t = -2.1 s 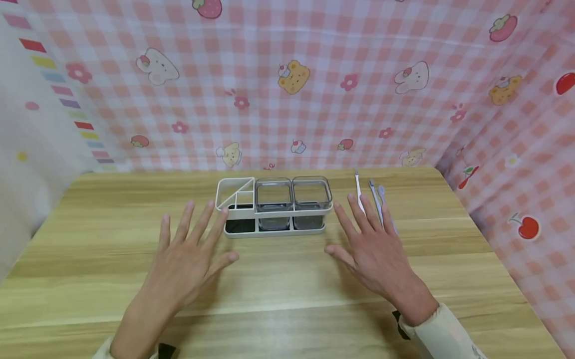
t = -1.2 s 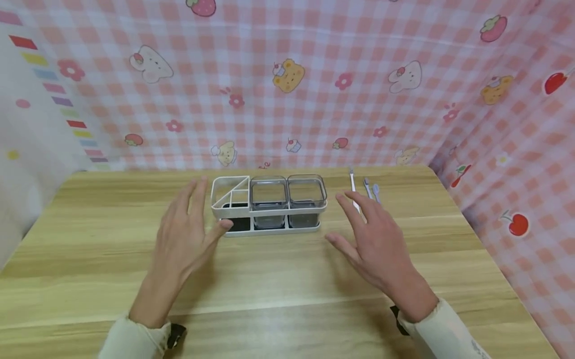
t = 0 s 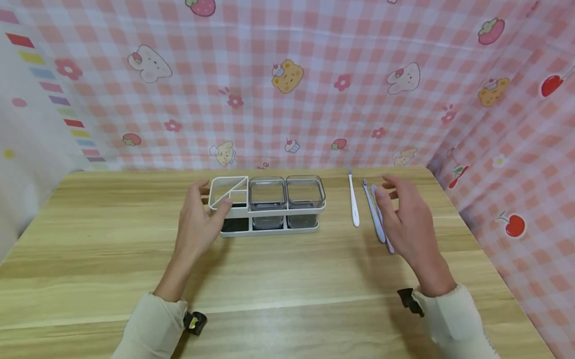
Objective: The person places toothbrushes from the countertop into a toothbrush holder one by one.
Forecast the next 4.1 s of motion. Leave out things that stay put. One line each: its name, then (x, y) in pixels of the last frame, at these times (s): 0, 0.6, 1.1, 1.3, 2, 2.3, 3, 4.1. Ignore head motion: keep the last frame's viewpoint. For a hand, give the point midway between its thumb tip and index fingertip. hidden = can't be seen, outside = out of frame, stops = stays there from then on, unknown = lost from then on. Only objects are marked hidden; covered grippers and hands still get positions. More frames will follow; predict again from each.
purple toothbrush: (385, 220) (385, 220) (385, 220) (385, 220) (385, 220) (379, 218) (382, 217) (350, 195)
right hand: (375, 182) (383, 183) (382, 187) (380, 188) (375, 196) (374, 204) (374, 205) (365, 178)

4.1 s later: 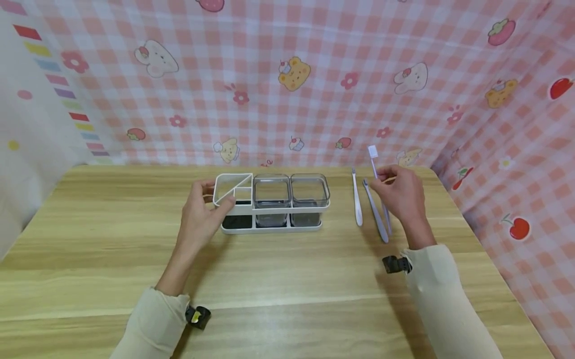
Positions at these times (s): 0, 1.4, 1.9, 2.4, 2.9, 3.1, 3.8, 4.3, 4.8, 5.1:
purple toothbrush: (382, 191) (347, 168) (330, 165) (305, 157) (283, 152) (274, 152) (237, 150) (227, 153) (226, 163) (228, 169)
right hand: (370, 177) (341, 162) (323, 158) (299, 152) (278, 150) (268, 152) (237, 151) (227, 153) (225, 161) (228, 168)

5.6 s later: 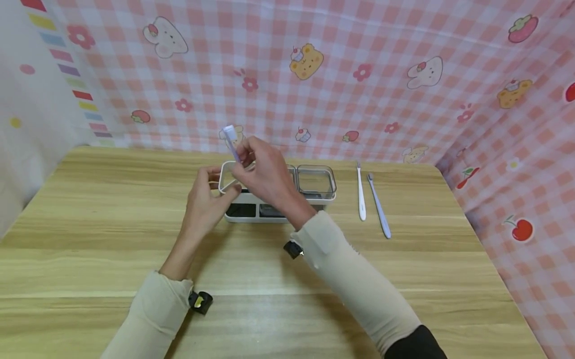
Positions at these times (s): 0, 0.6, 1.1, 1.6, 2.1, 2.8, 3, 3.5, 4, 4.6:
right hand: (240, 163) (242, 168) (244, 173) (245, 170) (253, 160) (272, 149) (287, 147) (327, 139) (362, 134) (373, 152)

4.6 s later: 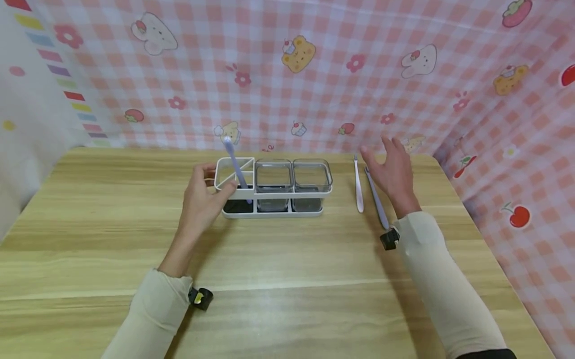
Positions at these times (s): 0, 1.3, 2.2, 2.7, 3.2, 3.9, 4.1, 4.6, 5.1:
blue-gray toothbrush: (377, 199) (378, 200) (379, 197) (379, 191) (376, 180) (367, 168) (364, 163) (352, 150) (328, 141)
right hand: (369, 144) (362, 181) (364, 181) (364, 174) (360, 163) (351, 147) (346, 143) (335, 133) (311, 127)

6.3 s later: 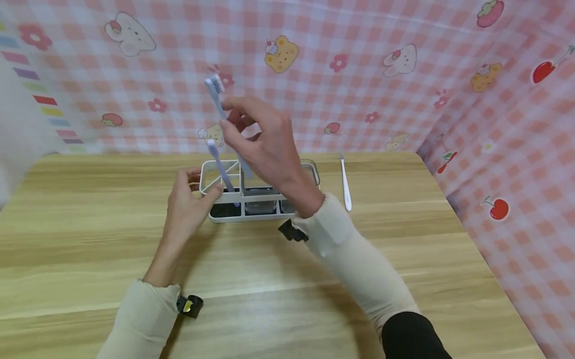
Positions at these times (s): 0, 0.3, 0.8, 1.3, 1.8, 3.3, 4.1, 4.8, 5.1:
blue-gray toothbrush: (231, 128) (222, 137) (218, 150) (221, 164) (222, 171) stops
right hand: (223, 119) (216, 127) (212, 140) (216, 154) (217, 167) (245, 155) (299, 137) (337, 145) (337, 152)

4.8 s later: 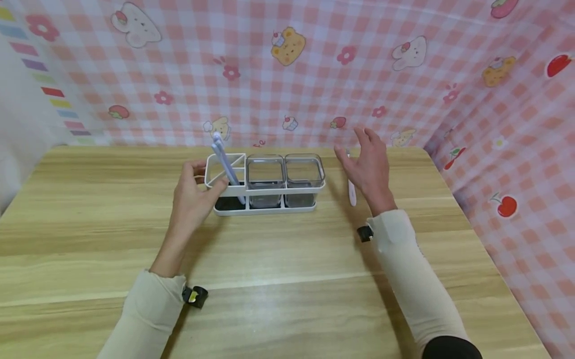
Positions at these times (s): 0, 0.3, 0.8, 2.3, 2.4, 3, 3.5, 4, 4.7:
white toothbrush: (350, 182) (350, 182) (350, 182) (356, 176) (357, 175) (357, 167) (354, 153) (345, 141) (315, 132)
right hand: (343, 139) (343, 146) (341, 157) (345, 167) (346, 164) (348, 157) (347, 144) (338, 133) (314, 127)

